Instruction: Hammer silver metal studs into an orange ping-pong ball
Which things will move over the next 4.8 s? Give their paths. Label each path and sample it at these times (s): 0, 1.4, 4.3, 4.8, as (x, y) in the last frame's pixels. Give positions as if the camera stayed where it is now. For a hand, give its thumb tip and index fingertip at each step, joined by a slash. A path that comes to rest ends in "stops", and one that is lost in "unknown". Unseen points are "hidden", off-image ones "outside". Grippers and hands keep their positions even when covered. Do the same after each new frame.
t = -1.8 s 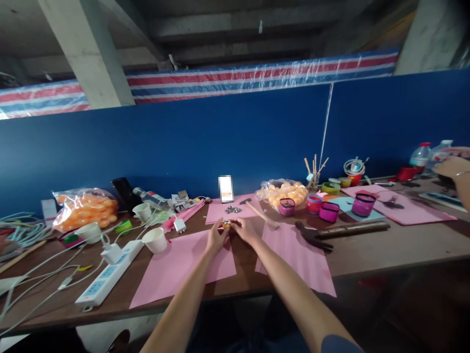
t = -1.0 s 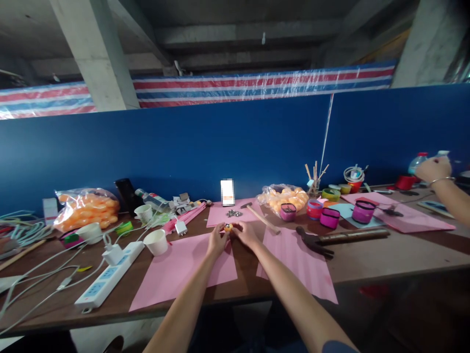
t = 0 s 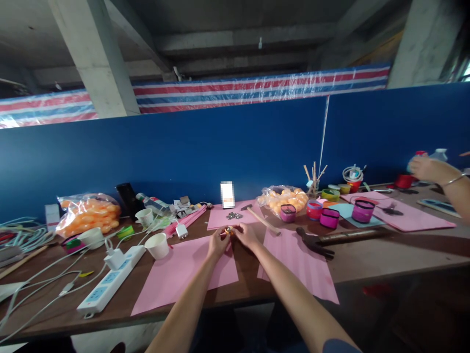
small hammer with pale wooden handle: (262, 221) (262, 221) (242, 229) (242, 232)
right hand: (233, 228)/(232, 228) (233, 228)/(232, 229) (253, 239)/(245, 233) (251, 244)/(244, 230)

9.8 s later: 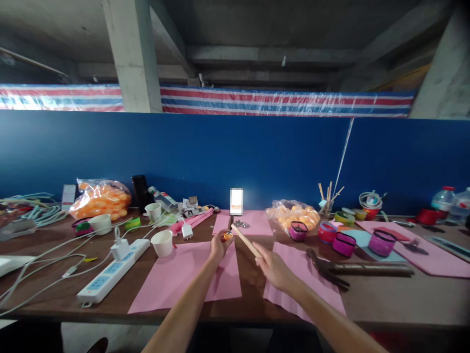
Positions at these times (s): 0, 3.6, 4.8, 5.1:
small hammer with pale wooden handle: (248, 244) hidden (283, 244) (283, 244)

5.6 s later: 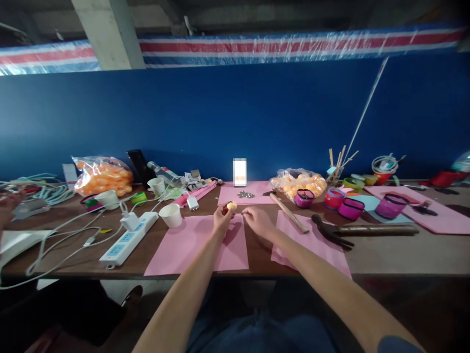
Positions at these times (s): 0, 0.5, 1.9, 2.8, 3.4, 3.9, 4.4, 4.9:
orange ping-pong ball: (231, 207) (234, 207) (236, 202) (236, 204) (236, 204) (237, 205) (240, 207) (241, 207)
left hand: (235, 206)/(232, 202) (237, 205)/(235, 204) (235, 202)/(236, 201) (236, 203)/(236, 202) (237, 203)/(237, 201) (240, 206)/(237, 200) (243, 207)/(239, 202) (244, 209)/(241, 202)
right hand: (247, 214)/(243, 214) (229, 270)/(224, 265) unknown

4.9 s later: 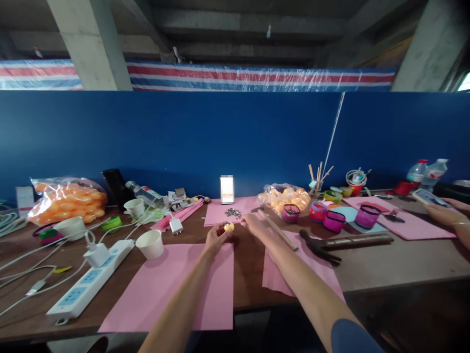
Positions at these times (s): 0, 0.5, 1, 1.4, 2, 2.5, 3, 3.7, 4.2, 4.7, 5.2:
right hand: (241, 223)/(242, 224) (251, 223)/(246, 223) unknown

